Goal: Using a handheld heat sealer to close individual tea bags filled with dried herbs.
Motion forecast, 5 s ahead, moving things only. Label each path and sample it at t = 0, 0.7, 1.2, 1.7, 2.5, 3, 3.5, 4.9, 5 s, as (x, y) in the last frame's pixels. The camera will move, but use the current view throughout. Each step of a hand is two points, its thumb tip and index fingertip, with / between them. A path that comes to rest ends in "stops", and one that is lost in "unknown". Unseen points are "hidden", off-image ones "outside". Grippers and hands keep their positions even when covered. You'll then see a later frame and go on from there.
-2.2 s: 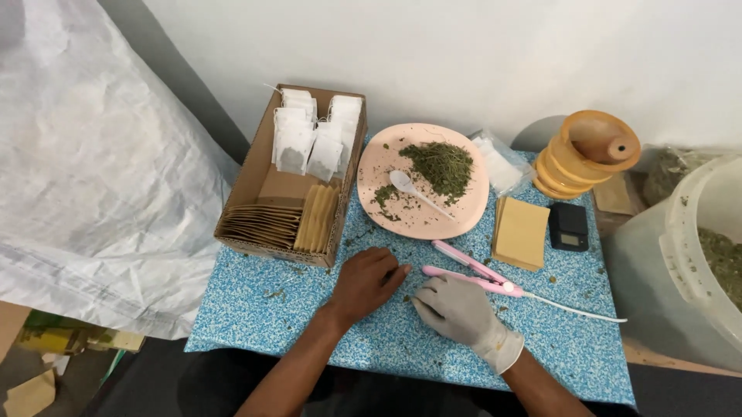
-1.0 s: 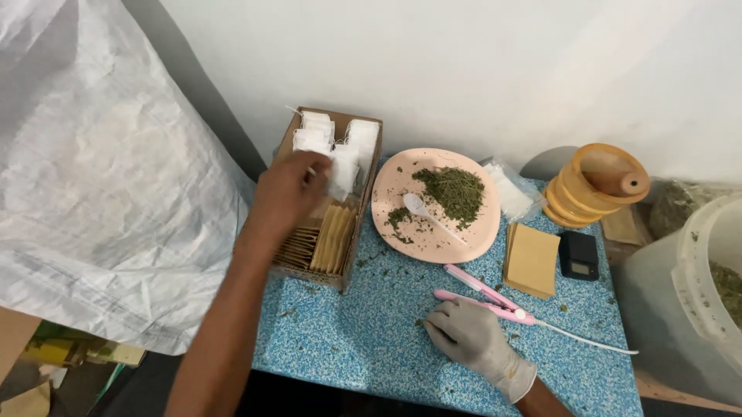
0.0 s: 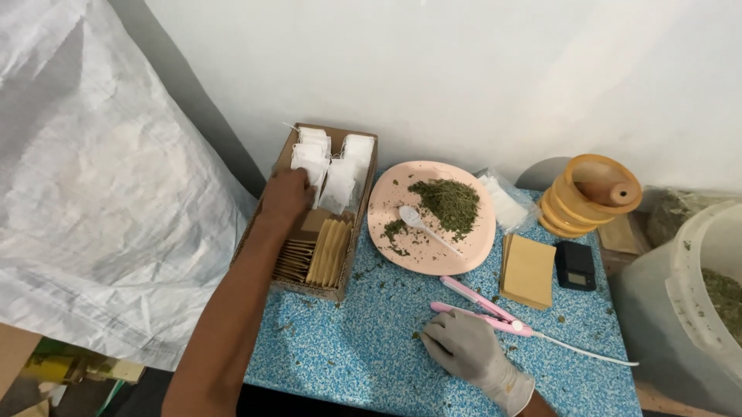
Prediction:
white herb-filled tea bag: (311, 176) (309, 165) (396, 213) (478, 285) (484, 314) (459, 304) (457, 296) (468, 301) (461, 305)
left hand: (313, 188)/(304, 190) (302, 170)/(295, 176) (366, 219)/(366, 212) (428, 279)/(431, 284) (445, 310)/(439, 276) (440, 313)/(448, 273) (433, 309)/(434, 257) (448, 341)/(433, 284) (446, 336)/(436, 285)
right hand: (420, 334)/(425, 339) (420, 334)/(425, 338) (449, 300)/(439, 299) (453, 271)/(447, 246) (479, 300)/(467, 244) (465, 296)/(454, 243) (470, 302)/(462, 245) (474, 300)/(461, 252) (471, 302)/(456, 255)

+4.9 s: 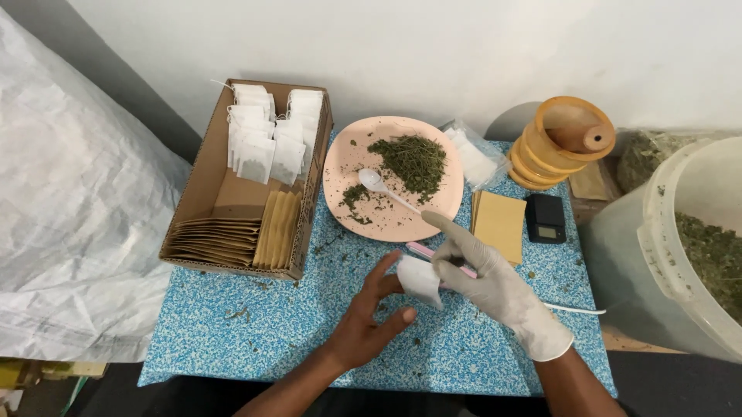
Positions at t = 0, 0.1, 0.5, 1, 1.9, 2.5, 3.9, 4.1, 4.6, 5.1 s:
white herb-filled tea bag: (420, 279) (413, 283) (404, 291) (383, 276) (386, 266) (406, 290) (396, 290) hidden hidden hidden
pink handheld heat sealer: (452, 269) (452, 269) (452, 269) (455, 275) (462, 268) (425, 273) (421, 277) (420, 277) (416, 278) (410, 273)
left hand: (411, 313)/(395, 253) (410, 308)/(398, 253) (399, 290)/(405, 250) (378, 274)/(373, 222) (379, 272)/(379, 225) (395, 281)/(398, 237) (402, 294)/(400, 235) (398, 292)/(388, 230) (391, 287)/(374, 225) (386, 274)/(368, 216)
right hand: (438, 267)/(423, 215) (435, 270)/(417, 220) (429, 274)/(414, 223) (450, 299)/(458, 253) (452, 292)/(448, 249) (418, 292)/(414, 256) (416, 296)/(407, 265) (417, 296)/(410, 263) (413, 296)/(404, 262) (421, 291)/(404, 255)

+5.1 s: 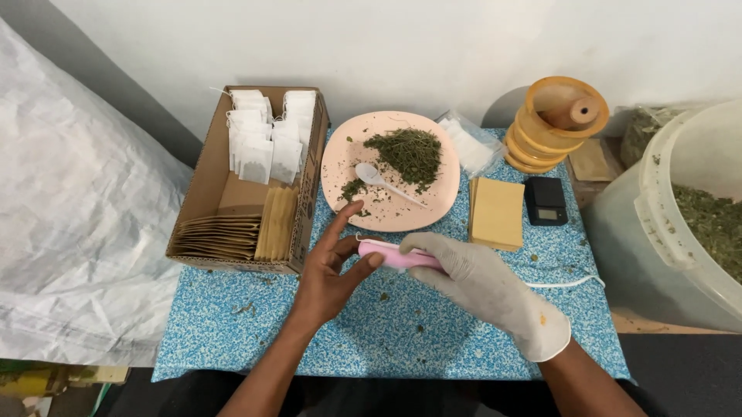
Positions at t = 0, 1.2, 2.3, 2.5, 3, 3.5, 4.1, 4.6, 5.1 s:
left hand: (381, 260)/(361, 204) (382, 262)/(381, 237) (378, 266)/(382, 245) (381, 267)/(389, 253) (381, 266)/(391, 261) (382, 266)/(356, 212) (383, 263)/(385, 262) (377, 265)/(387, 252) (377, 265)/(385, 252)

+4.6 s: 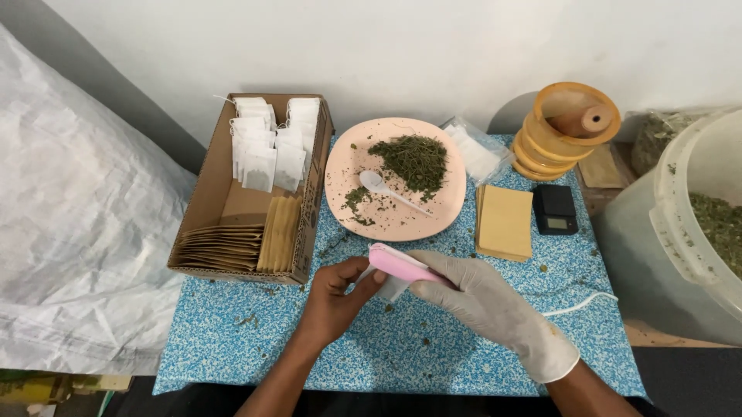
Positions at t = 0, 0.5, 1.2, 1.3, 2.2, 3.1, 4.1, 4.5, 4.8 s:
pink handheld heat sealer: (410, 268) (411, 268) (414, 273) (414, 275) (408, 292) (409, 283) (404, 284) (402, 288) (407, 285)
left hand: (382, 277)/(392, 263) (382, 278)/(390, 263) (359, 263)/(383, 249) (358, 259)/(390, 255) (369, 257)/(390, 270) (390, 283)/(399, 269) (400, 286)/(396, 266) (396, 281)/(391, 270) (382, 261)/(389, 261)
right hand: (411, 285)/(392, 260) (412, 287)/(393, 256) (413, 291)/(399, 270) (413, 293)/(397, 271) (410, 310)/(392, 282) (408, 302)/(400, 287) (402, 297)/(415, 279) (404, 300)/(404, 288) (406, 299)/(398, 277)

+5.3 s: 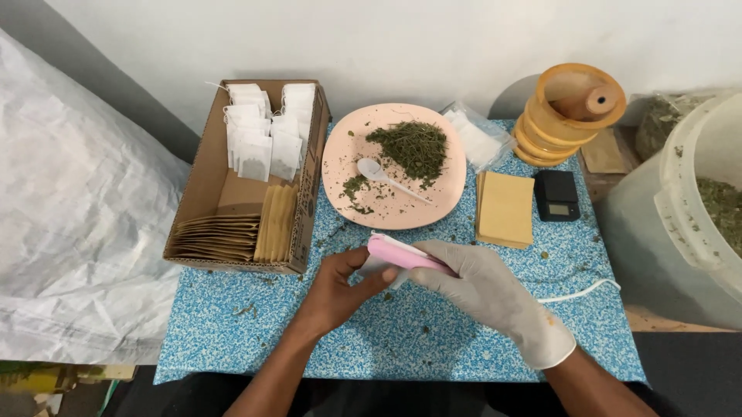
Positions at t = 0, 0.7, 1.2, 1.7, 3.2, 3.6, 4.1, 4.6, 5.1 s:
left hand: (396, 275)/(399, 262) (391, 267)/(395, 271) (391, 273)/(397, 270) (394, 273)/(396, 280) (400, 267)/(408, 275) (388, 262)/(400, 274) (402, 277)/(405, 276) (404, 268)/(407, 285) (397, 278)/(402, 284)
right hand: (408, 275)/(404, 250) (407, 270)/(402, 261) (413, 270)/(414, 279) (411, 270)/(417, 282) (414, 271)/(407, 247) (413, 271)/(409, 249) (404, 276)/(400, 258) (404, 273)/(399, 257) (408, 276)/(401, 266)

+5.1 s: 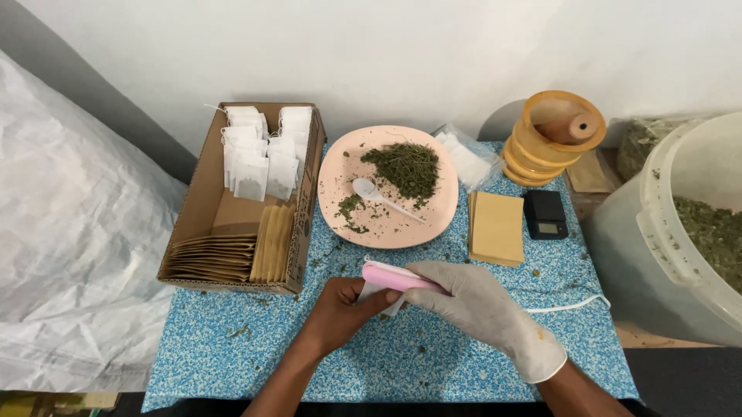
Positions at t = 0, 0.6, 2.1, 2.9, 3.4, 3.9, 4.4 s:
white herb-filled tea bag: (381, 295) (381, 294) (384, 293) (370, 271) (354, 257) stops
pink handheld heat sealer: (406, 280) (406, 279) (406, 278) (418, 269) (437, 264) (428, 288) (428, 288)
left hand: (393, 297)/(398, 303) (397, 301)/(400, 306) (389, 286)/(395, 274) (380, 271)/(385, 267) (356, 252)/(363, 248) (352, 258)/(362, 252) (355, 259)/(362, 253)
right hand: (405, 296)/(397, 285) (405, 293)/(400, 286) (403, 295)/(398, 266) (412, 289)/(411, 253) (433, 293)/(436, 250) (422, 303)/(426, 275) (419, 305)/(428, 275)

